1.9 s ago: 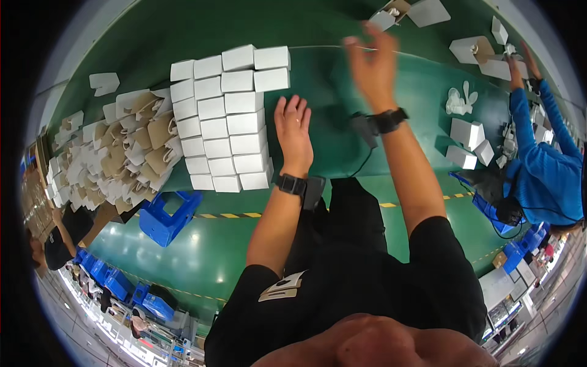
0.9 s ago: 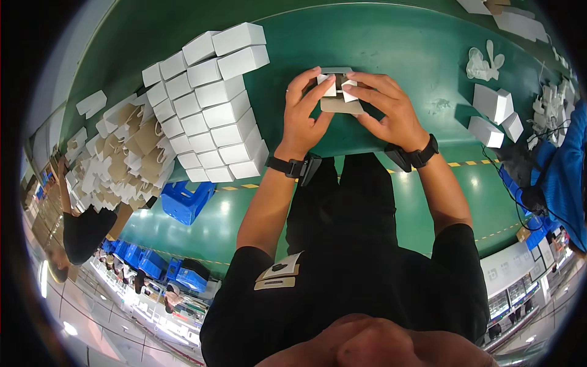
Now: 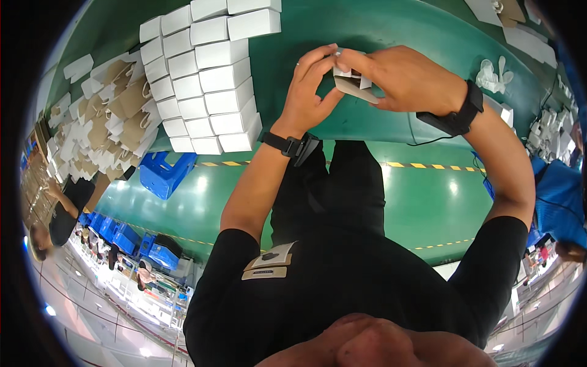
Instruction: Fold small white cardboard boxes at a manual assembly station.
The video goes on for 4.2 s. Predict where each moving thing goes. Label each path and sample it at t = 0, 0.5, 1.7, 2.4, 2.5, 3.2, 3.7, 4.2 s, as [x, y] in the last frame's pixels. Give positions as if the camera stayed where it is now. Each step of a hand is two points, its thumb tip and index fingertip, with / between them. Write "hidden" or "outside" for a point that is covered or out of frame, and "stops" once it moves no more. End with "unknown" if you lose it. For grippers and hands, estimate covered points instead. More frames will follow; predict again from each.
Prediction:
small white cardboard box: [353, 77] [360, 65] [357, 61] [357, 56] [360, 53] [262, 58] [257, 50] [257, 50]
small white cardboard box: outside outside outside outside outside outside outside [403, 43]
left hand: [344, 86]/[343, 58] [350, 77]/[353, 59] [346, 57]/[350, 45] [348, 44]/[345, 36] [348, 43]/[344, 35] [277, 82]/[272, 68] [277, 78]/[277, 64] [335, 69]/[322, 43]
right hand: [377, 98]/[354, 69] [378, 78]/[372, 62] [365, 68]/[363, 53] [364, 52]/[359, 48] [366, 49]/[361, 45] [282, 57]/[292, 42] outside [392, 69]/[398, 63]

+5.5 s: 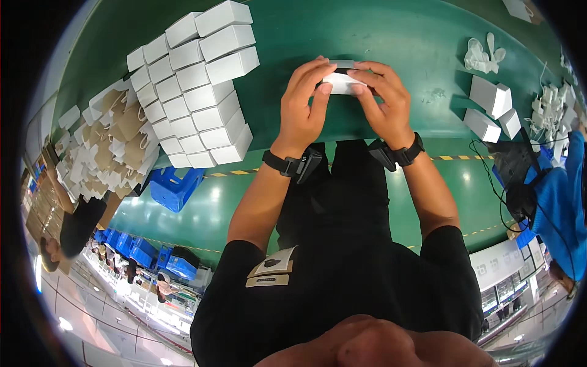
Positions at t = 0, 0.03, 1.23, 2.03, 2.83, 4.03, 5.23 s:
small white cardboard box: [341, 78] [341, 78] [341, 75] [343, 78] [327, 75] [334, 76] [233, 91]
left hand: [333, 82]/[333, 63] [332, 81]/[333, 62] [333, 74]/[332, 67] [336, 68]/[337, 66] [340, 92]/[329, 64] [333, 73]/[327, 64] [285, 104]/[289, 88]
right hand: [352, 83]/[351, 69] [353, 82]/[352, 68] [352, 74]/[351, 65] [346, 72]/[354, 67] [347, 79]/[349, 66] [346, 69]/[346, 64] outside

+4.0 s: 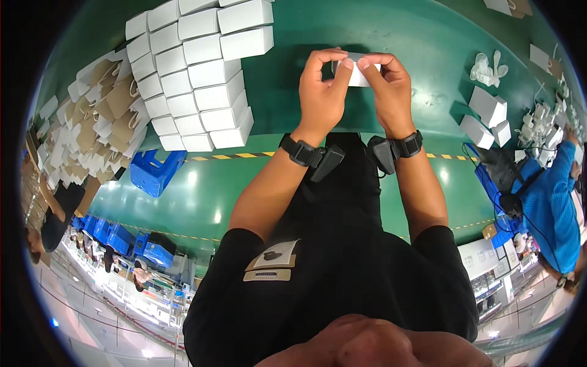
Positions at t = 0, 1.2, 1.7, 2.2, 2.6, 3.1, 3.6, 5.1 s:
small white cardboard box: [356, 70] [249, 69] stops
small white cardboard box: hidden outside [387, 72] [355, 79] [337, 88] [348, 89] [348, 87] [328, 92]
left hand: [351, 66]/[345, 55] [293, 90]/[296, 75] [361, 101]/[362, 80] [354, 89]/[355, 74] [334, 108]/[341, 91] [341, 101]/[336, 85] [342, 100]/[341, 83] [312, 107]/[305, 90]
right hand: [362, 63]/[361, 58] outside [412, 79]/[417, 63] [387, 103]/[392, 82] [357, 108]/[354, 96] [353, 99]/[359, 89] [355, 107]/[354, 93] [336, 94]/[340, 84]

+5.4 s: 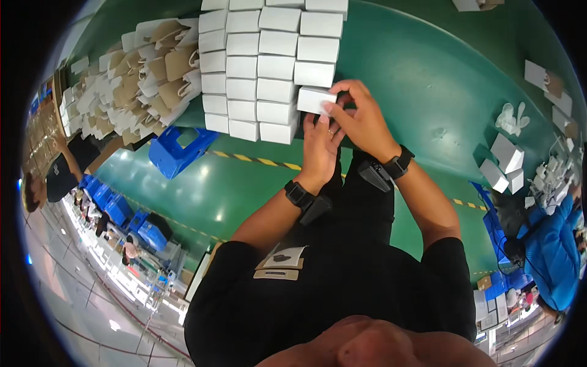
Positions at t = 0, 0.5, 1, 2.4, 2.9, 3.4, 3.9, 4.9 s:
small white cardboard box: hidden outside [393, 136] [412, 108] [408, 110] [418, 111] [394, 107] [313, 117]
left hand: [324, 115]/[327, 102] [341, 118]/[341, 108] [386, 133]/[380, 109] [388, 108]/[392, 90] [388, 104]/[395, 93] [384, 97]/[386, 91] [364, 96]/[357, 81] [325, 133]/[333, 124]
right hand: [332, 105]/[335, 94] outside [411, 142]/[413, 135] [401, 111]/[407, 99] [404, 111]/[404, 99] [404, 102]/[404, 98] [385, 106]/[387, 99] outside

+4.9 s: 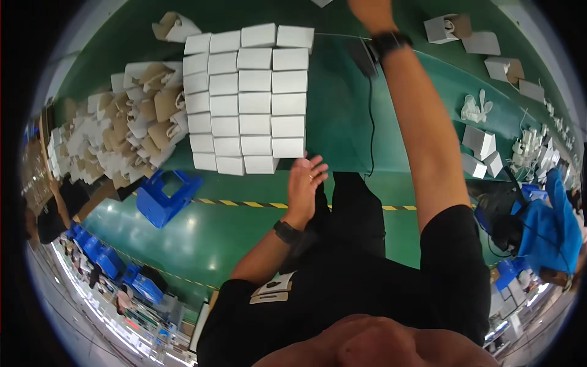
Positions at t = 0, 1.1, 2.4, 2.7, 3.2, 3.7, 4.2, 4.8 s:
small white cardboard box: [322, 3] [346, 117] [362, 116] [365, 117] [367, 116] [372, 113] [374, 114] [377, 112]
left hand: [300, 163]/[306, 155] [341, 126]/[343, 108] [354, 127]/[350, 110] [355, 125]/[353, 106] [354, 118]/[354, 104] [356, 116]/[356, 113] [353, 113]/[353, 111] [347, 114]/[347, 109]
right hand: outside [376, 140]/[382, 123] [366, 125]/[367, 109] [366, 128]/[365, 112] [369, 122]/[365, 110] [369, 123]/[366, 114] [368, 118]/[368, 111] [371, 114]/[368, 110]

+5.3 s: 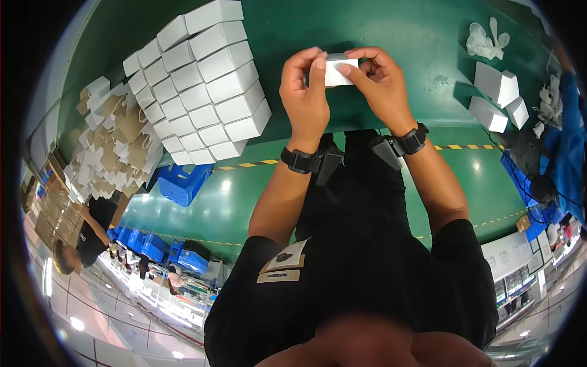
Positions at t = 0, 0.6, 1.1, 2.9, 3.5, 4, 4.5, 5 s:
small white cardboard box: [339, 70] [315, 106] [247, 150] [253, 148] [253, 148] [253, 148] [253, 148] hidden
small white cardboard box: hidden hidden hidden [330, 42] [335, 67] [341, 79] [338, 82] [348, 78]
left hand: [320, 60]/[318, 54] [322, 113]/[304, 94] [277, 142]/[279, 127] [229, 66]/[201, 34] [334, 86]/[324, 70] [325, 91]/[329, 63] [313, 90]/[330, 59] [306, 83]/[328, 61]
right hand: [344, 67]/[346, 58] [333, 101]/[334, 89] [274, 128]/[282, 115] [353, 49]/[362, 20] [356, 100]/[360, 68] [365, 101]/[366, 84] [359, 106]/[354, 87] [366, 99]/[354, 84]

